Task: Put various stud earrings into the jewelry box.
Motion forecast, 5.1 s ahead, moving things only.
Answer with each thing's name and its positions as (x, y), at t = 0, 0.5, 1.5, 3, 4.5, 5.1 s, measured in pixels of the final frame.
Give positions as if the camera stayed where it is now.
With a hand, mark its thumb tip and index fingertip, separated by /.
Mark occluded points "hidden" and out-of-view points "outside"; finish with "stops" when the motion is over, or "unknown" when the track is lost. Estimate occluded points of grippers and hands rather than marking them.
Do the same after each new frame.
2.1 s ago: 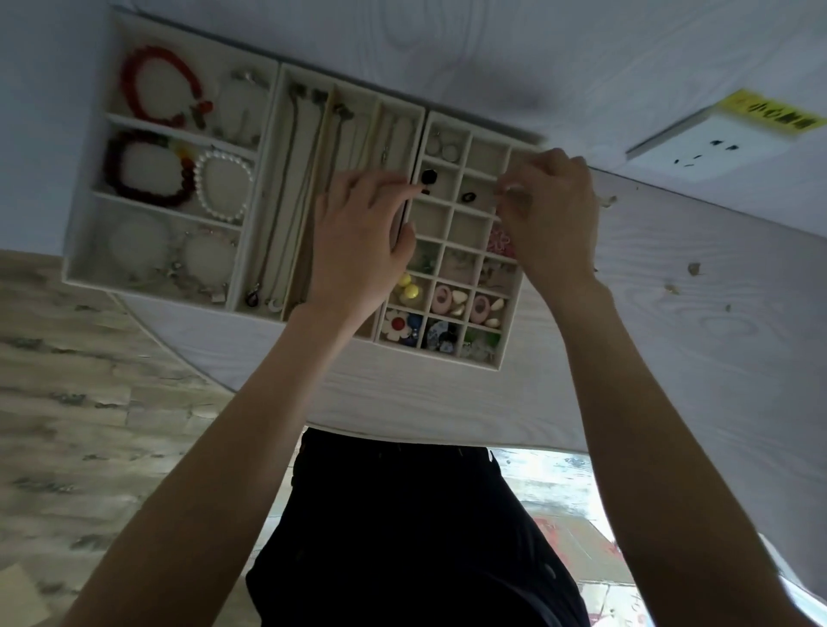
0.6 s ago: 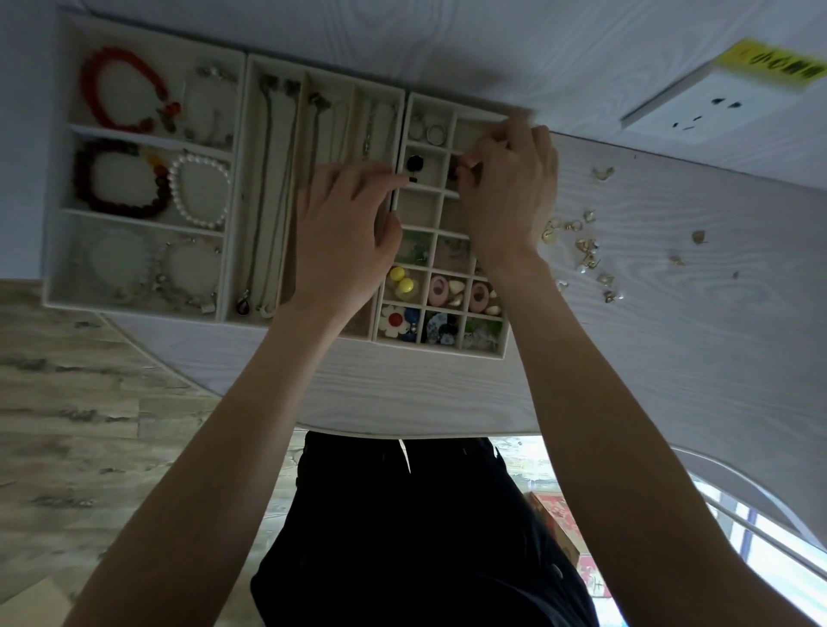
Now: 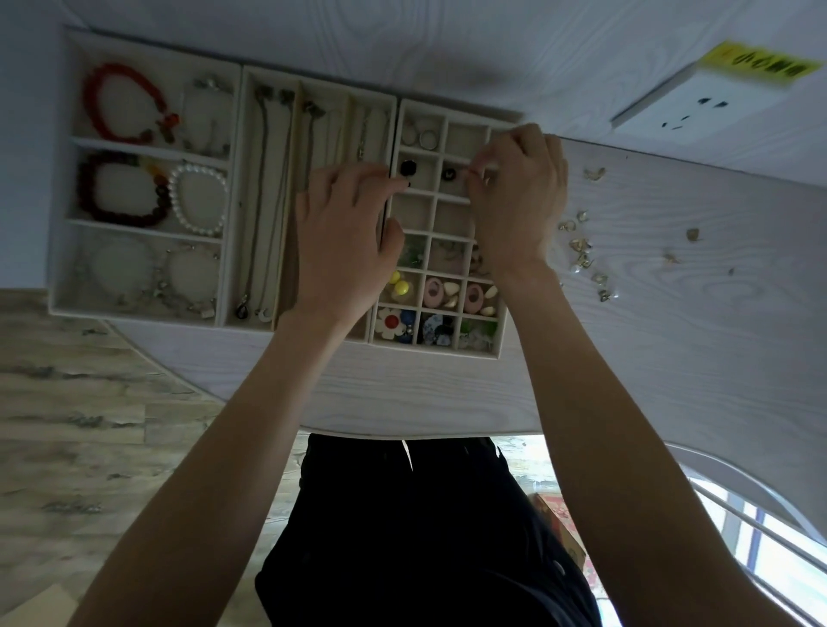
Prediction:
black round stud earring: hidden hidden (577, 250) (471, 180) (467, 174) (463, 180)
left hand: (389, 213)/(395, 181) (505, 287)/(485, 228) (515, 294)/(509, 243) (392, 216)/(381, 184) (394, 212)/(386, 176) (391, 212)/(387, 177)
right hand: (468, 176)/(476, 172) (584, 284)/(597, 263) (579, 265)/(575, 244) (478, 185)/(469, 178) (483, 166)/(481, 171) (472, 175)/(470, 166)

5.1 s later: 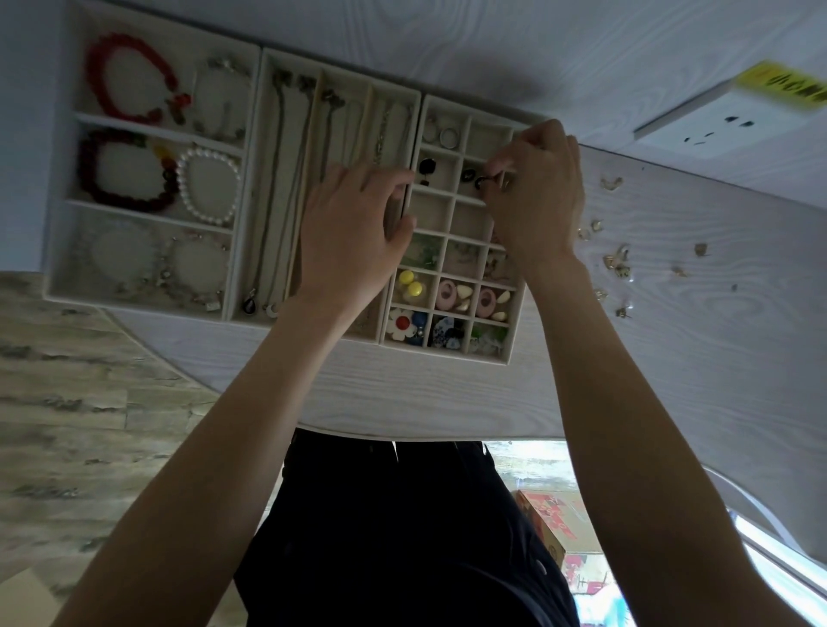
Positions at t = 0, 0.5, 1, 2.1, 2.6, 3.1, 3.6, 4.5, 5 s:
silver heart stud earring: (600, 295) (600, 295) (600, 295) (600, 295) (600, 295) (600, 295) (600, 295) (608, 272) (476, 180)
left hand: (409, 212)/(406, 174) (410, 213)/(407, 175) (409, 213)/(406, 176) (410, 214)/(407, 176) (410, 214)/(407, 176) (413, 212)/(409, 173) (512, 305)/(506, 236) (516, 279)/(506, 241) (434, 217)/(433, 179)
right hand: (491, 177)/(489, 168) (498, 169)/(502, 157) (486, 182)/(490, 177) (476, 179)/(493, 150) (493, 181)/(501, 141) (523, 194)/(525, 166) (570, 311)/(583, 280) (602, 275)/(604, 268) (481, 170)/(475, 161)

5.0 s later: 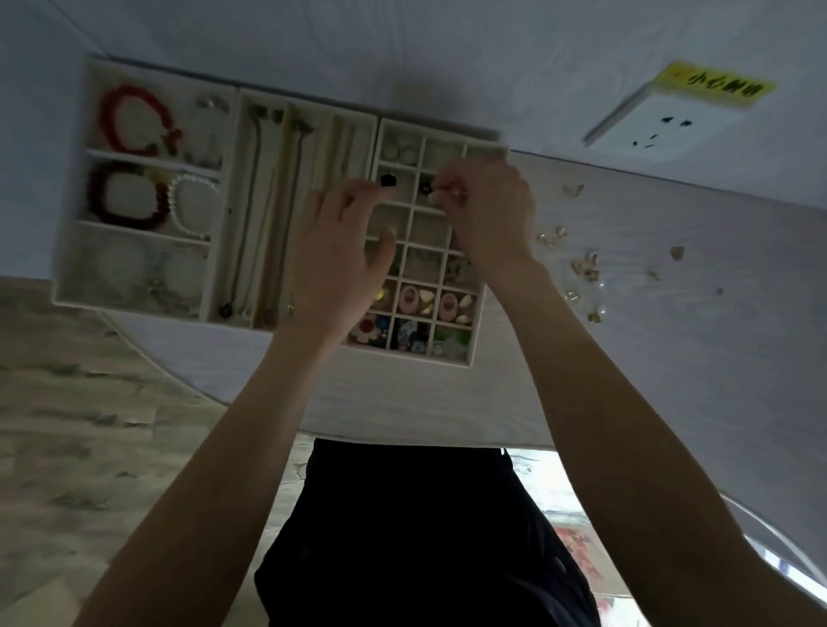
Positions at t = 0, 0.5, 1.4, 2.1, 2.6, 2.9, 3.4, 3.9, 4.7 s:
silver heart stud earring: hidden (591, 257) (591, 257) (591, 257) (591, 257) (591, 257) (591, 257) (588, 257) (437, 196)
left hand: (386, 223)/(386, 190) (382, 216)/(384, 187) (392, 226)/(386, 188) (480, 273)/(470, 218) (496, 281)/(492, 227) (496, 281)/(492, 227) (491, 282)/(492, 227) (488, 281)/(493, 228) (366, 219)/(359, 183)
right hand: (437, 182)/(433, 174) (461, 190)/(449, 199) (463, 192)/(449, 190) (567, 299)/(580, 262) (552, 306)/(577, 283) (570, 284)/(568, 278) (608, 276)/(612, 259) (601, 248)/(604, 246) (449, 199)/(446, 193)

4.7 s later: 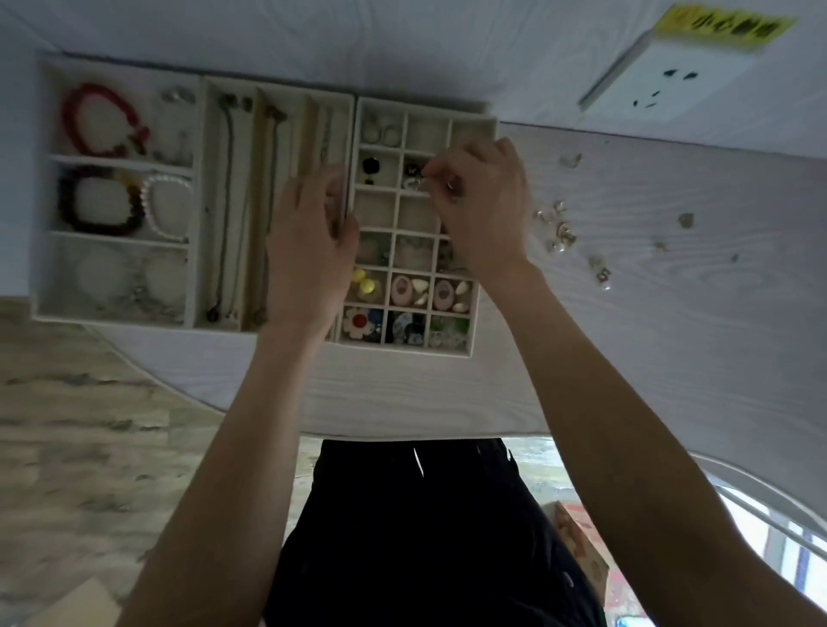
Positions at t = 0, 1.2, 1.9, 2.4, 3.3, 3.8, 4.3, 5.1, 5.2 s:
pearl and gold stud earring: (554, 247) (554, 247) (556, 249) (558, 250) (497, 207) (424, 210) (414, 212) stops
left hand: (349, 209)/(339, 170) (348, 208)/(344, 169) (438, 240)/(428, 208) (489, 262)/(477, 211) (356, 215)/(345, 179) (369, 225)/(371, 195) (385, 212)/(385, 202) (403, 226)/(402, 222) (401, 224)/(398, 222)
right hand: (436, 180)/(433, 175) (445, 195)/(433, 190) (485, 208)/(469, 194) (550, 259)/(554, 243) (513, 214)/(501, 203) (463, 196)/(449, 188) (433, 223)/(421, 219) (416, 207)/(419, 209) (418, 207)/(420, 211)

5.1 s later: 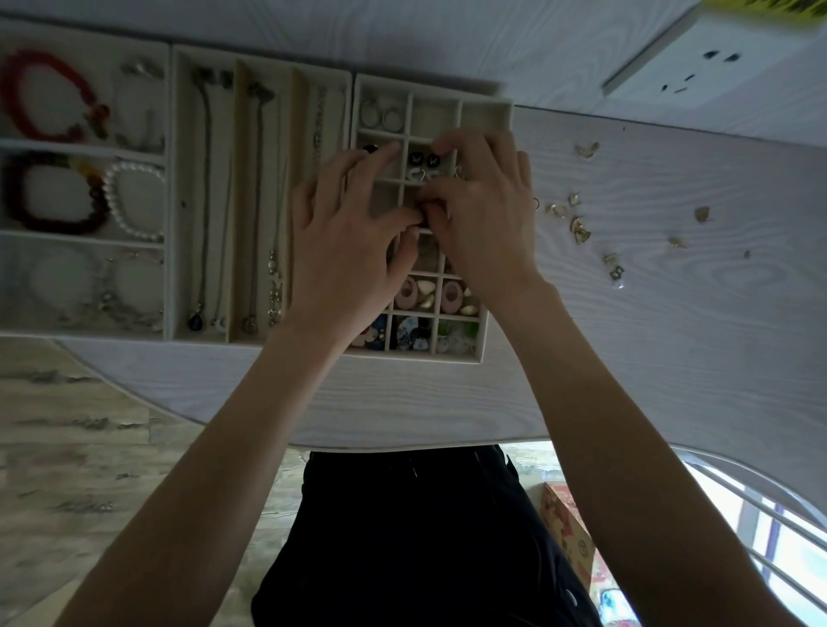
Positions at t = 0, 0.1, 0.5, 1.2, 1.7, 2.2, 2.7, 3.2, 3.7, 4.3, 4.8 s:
pearl and gold stud earring: (618, 278) (618, 278) (618, 278) (618, 278) (618, 278) (618, 278) (618, 278) (617, 278) (615, 279) (544, 258) (440, 215)
left hand: (409, 223)/(406, 218) (406, 221)/(402, 217) (382, 203)/(379, 199) (386, 222)/(383, 211) (382, 214)/(383, 197) (376, 215)/(378, 203) (383, 215)/(382, 200) (482, 279)/(465, 227) (442, 249)/(439, 212) (405, 255)/(405, 218) (402, 244)/(401, 223)
right hand: (422, 201)/(424, 203) (424, 201)/(426, 206) (440, 207)/(441, 209) (419, 207)/(427, 203) (431, 205)/(425, 207) (432, 207)/(418, 217) (439, 210)/(424, 215) (591, 276)/(591, 263) (619, 283)/(618, 275) (544, 260)/(545, 264) (441, 211)/(442, 200)

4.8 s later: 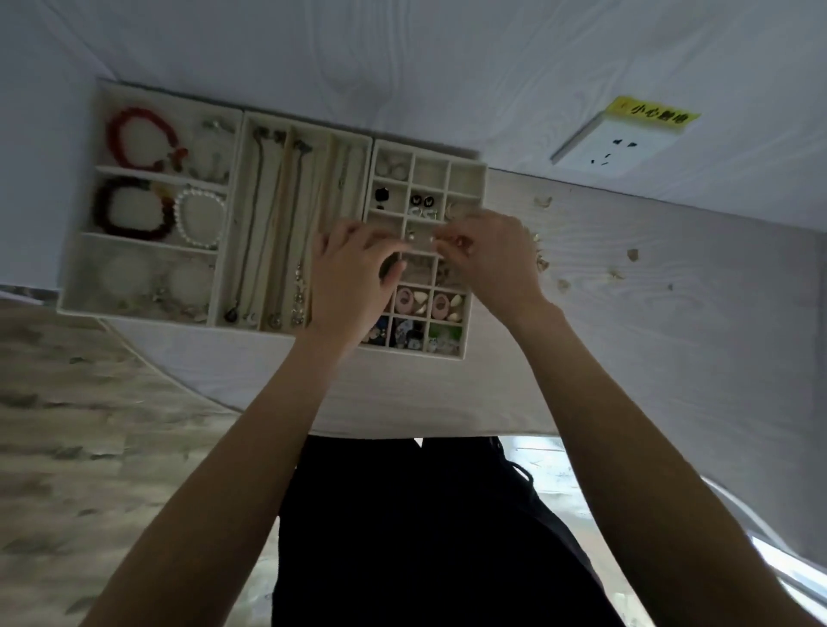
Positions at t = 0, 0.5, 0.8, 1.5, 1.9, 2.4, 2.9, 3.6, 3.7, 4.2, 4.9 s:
pearl and gold stud earring: (433, 239) (419, 238) stops
left hand: (402, 261)/(402, 246) (401, 260)/(390, 244) (401, 258)/(390, 243) (400, 254)/(391, 231) (399, 251)/(396, 231) (393, 248)/(396, 229) (391, 244)/(394, 228) (387, 241)/(391, 226) (387, 241)/(390, 226) (382, 236)/(387, 220) (390, 234)/(393, 224)
right hand: (434, 235)/(435, 229) (461, 222)/(460, 216) (419, 228)/(419, 223) (430, 226)/(432, 228) (427, 234)/(434, 233) (441, 234)/(438, 231) (434, 230)/(433, 229) (419, 215)/(431, 211) (425, 215)/(437, 222) (421, 237)/(418, 231) (429, 232)/(439, 235)

